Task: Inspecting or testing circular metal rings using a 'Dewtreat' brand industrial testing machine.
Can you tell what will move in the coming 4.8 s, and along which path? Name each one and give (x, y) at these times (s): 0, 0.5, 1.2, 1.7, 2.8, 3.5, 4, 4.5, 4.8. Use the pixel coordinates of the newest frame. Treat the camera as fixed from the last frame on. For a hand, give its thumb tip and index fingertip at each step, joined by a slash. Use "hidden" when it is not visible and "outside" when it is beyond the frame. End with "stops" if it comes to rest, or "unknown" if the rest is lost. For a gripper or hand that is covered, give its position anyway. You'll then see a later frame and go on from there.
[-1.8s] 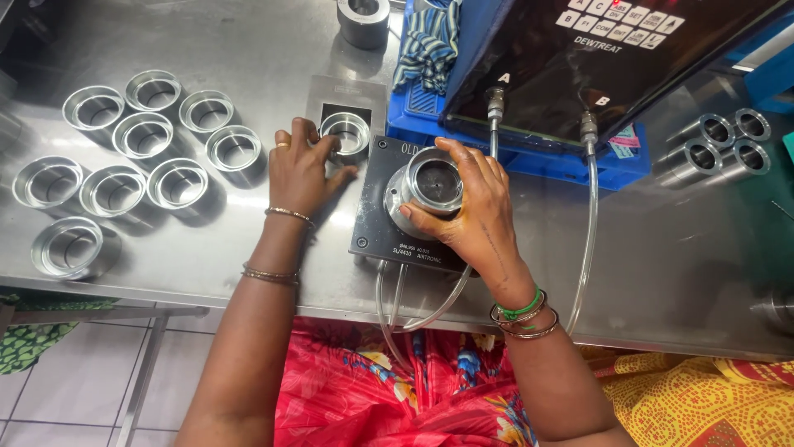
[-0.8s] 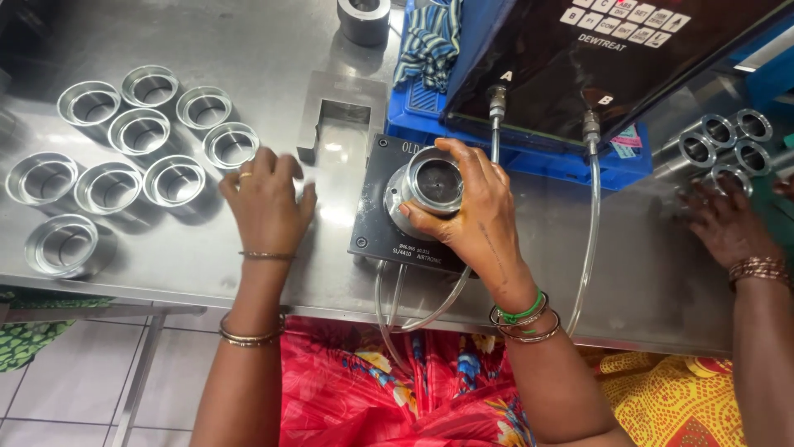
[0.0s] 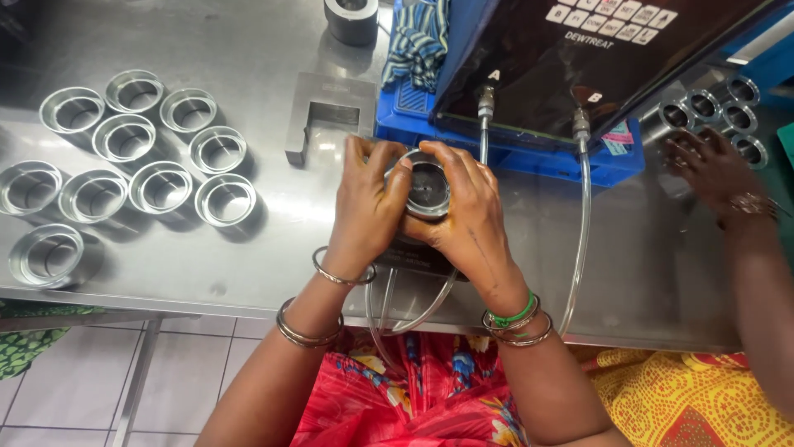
shiny steel ring: (424, 186) (424, 187) (417, 189) (432, 193) (410, 157) (287, 213) (287, 211) (281, 211) (233, 193)
left hand: (406, 162)/(400, 156) (410, 154)/(402, 171) (381, 146)/(391, 144) (447, 233)/(432, 156) (439, 210)/(403, 146) (323, 230)/(289, 200) (320, 230)/(291, 205) (319, 228)/(284, 205) (278, 229)/(238, 201)
right hand: (401, 214)/(426, 145) (399, 219)/(424, 147) (392, 249)/(402, 219) (467, 297)/(475, 280) (429, 401)/(428, 384) unknown

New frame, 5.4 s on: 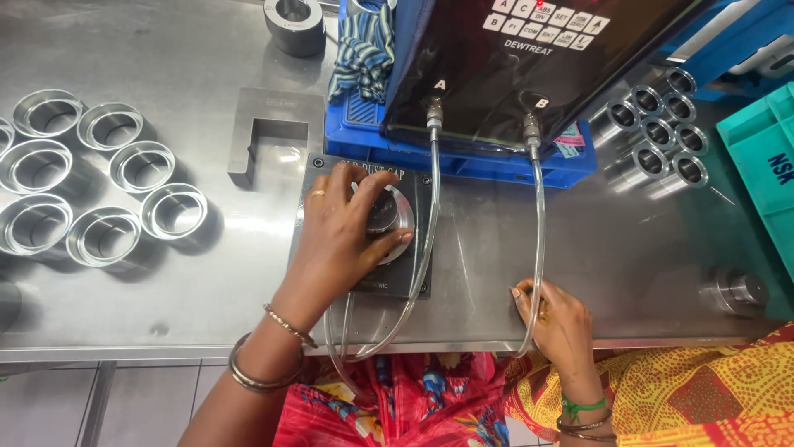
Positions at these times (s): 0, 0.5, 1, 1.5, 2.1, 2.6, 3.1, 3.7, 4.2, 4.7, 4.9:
shiny steel ring: hidden hidden hidden hidden (670, 172) (670, 172) (670, 172) (670, 172) (670, 172) (558, 251) (544, 258)
shiny steel ring: hidden hidden hidden hidden hidden (695, 194) (695, 194) (695, 194) (689, 196) (627, 236) (591, 259)
shiny steel ring: hidden hidden hidden hidden (698, 153) (698, 153) (698, 153) (698, 153) (682, 163) (592, 214) (582, 219)
thin metal pin: (722, 196) (722, 196) hidden hidden hidden hidden hidden hidden hidden hidden (607, 234)
left hand: (409, 238)/(391, 176) (405, 211)/(385, 179) (404, 200)/(388, 176) (404, 198)/(385, 173) (404, 194)/(385, 170) (399, 198)/(381, 176) (402, 200)/(383, 179) (398, 201)/(380, 180) (398, 195)/(382, 177) (405, 187)/(389, 169) (403, 189)/(390, 168)
right hand: (513, 291)/(525, 287) (523, 281)/(534, 278) (546, 268)/(555, 266) (569, 253)/(574, 253) (599, 224)/(599, 220) (646, 214)/(642, 204) (743, 204)/(737, 183) (731, 200)/(729, 211) (673, 176)/(673, 173) (589, 234)/(589, 233) (604, 232)/(603, 235)

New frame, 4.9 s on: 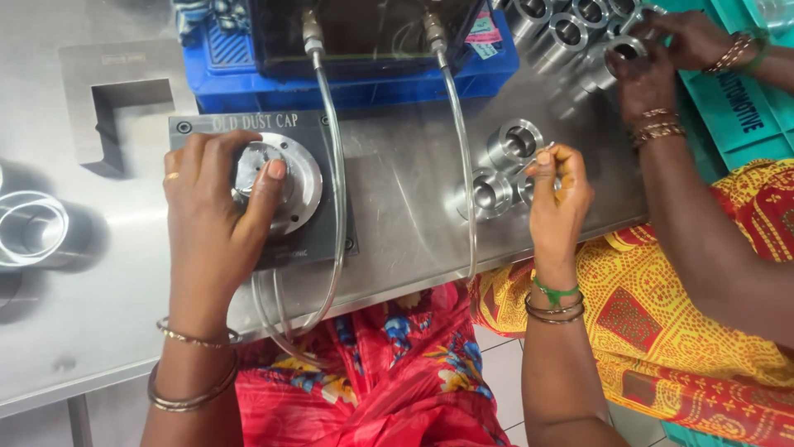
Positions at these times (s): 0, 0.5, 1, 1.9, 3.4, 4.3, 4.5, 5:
thin metal pin: (536, 158) (488, 168) (520, 146) (552, 127) (542, 168) (565, 186) (563, 184) (544, 202)
left hand: (279, 164)/(256, 141) (277, 167)/(249, 143) (278, 168)/(250, 144) (283, 170)/(253, 146) (289, 172)/(258, 155) stops
right hand: (537, 153)/(537, 156) (497, 161)/(503, 160) (533, 139)/(537, 137) (559, 123)/(562, 120) (553, 162)/(554, 160) (579, 184)/(579, 180) (576, 187)/(580, 183) (555, 200)/(557, 200)

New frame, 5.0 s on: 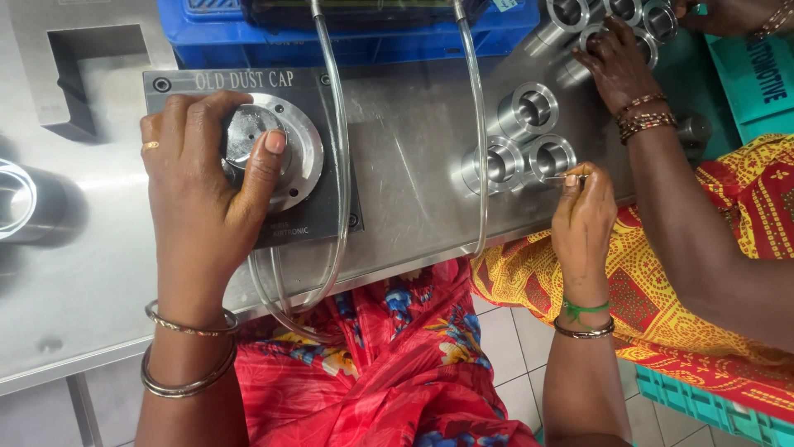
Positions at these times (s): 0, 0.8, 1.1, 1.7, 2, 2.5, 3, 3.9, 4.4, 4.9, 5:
shiny steel ring: (494, 165) (494, 165) (494, 165) (494, 165) (494, 165) (494, 165) (457, 163) (406, 173) stops
shiny steel ring: (550, 159) (550, 159) (550, 159) (550, 159) (550, 159) (550, 159) (550, 159) (550, 159) (550, 159) (461, 201) (457, 187)
shiny steel ring: (530, 110) (530, 110) (530, 110) (530, 110) (530, 110) (530, 110) (530, 110) (530, 110) (494, 130) (433, 85) (433, 85)
thin metal pin: (558, 178) (528, 168) (533, 147) (510, 162) (497, 175) hidden hidden hidden hidden hidden hidden
right hand: (572, 176)/(573, 175) (534, 165)/(539, 162) (537, 142)/(537, 140) (515, 160)/(516, 160) (498, 172)/(504, 169) (514, 174)/(512, 169) (503, 153)/(485, 167) (522, 150)/(539, 140) (530, 109)/(516, 129) (596, 60)/(594, 29) (596, 59)/(588, 27)

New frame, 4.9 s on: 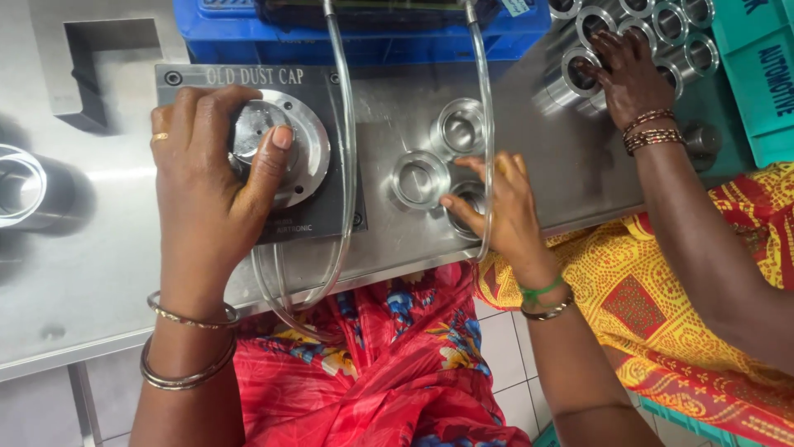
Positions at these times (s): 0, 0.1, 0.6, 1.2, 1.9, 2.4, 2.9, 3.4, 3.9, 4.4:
shiny steel ring: (468, 207) (464, 194) (467, 164) stops
shiny steel ring: (578, 71) (578, 71) (581, 77) (536, 142) (536, 142) (536, 142) (536, 142) (536, 142) (533, 132) (496, 117)
thin metal pin: hidden hidden hidden (552, 124) (563, 134) (562, 134) (538, 158) (542, 163) hidden hidden
right hand: (607, 72)/(606, 41) (607, 71)/(600, 39) (563, 102)/(569, 93) (570, 111)/(554, 118) (584, 120)/(573, 124) (584, 123)/(576, 128) (557, 148)/(549, 152) (560, 149)/(556, 161) (534, 144)/(532, 146) (547, 93)/(548, 92)

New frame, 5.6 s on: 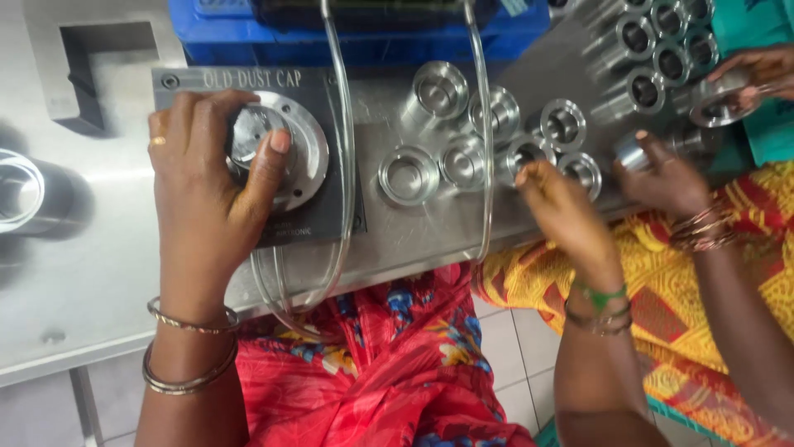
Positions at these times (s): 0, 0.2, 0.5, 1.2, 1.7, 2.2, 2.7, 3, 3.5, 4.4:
shiny steel ring: (530, 158) (531, 158) (531, 158) (531, 158) (531, 158) (531, 158) (531, 158) (520, 162) (508, 165) (508, 165)
shiny steel ring: (562, 124) (562, 124) (562, 124) (562, 124) (562, 124) (562, 124) (562, 124) (562, 124) (562, 124) (549, 138)
thin metal pin: hidden hidden (531, 144) (562, 145) (556, 145) (551, 182) (531, 170) hidden hidden hidden
right hand: (541, 169)/(541, 163) (525, 175)/(522, 168) (539, 138)/(539, 134) (584, 138)/(580, 138) (580, 141)/(580, 141) (565, 173)/(566, 177) (545, 172)/(538, 172) (520, 180)/(527, 175) (547, 164)/(537, 188) (575, 136)/(566, 137)

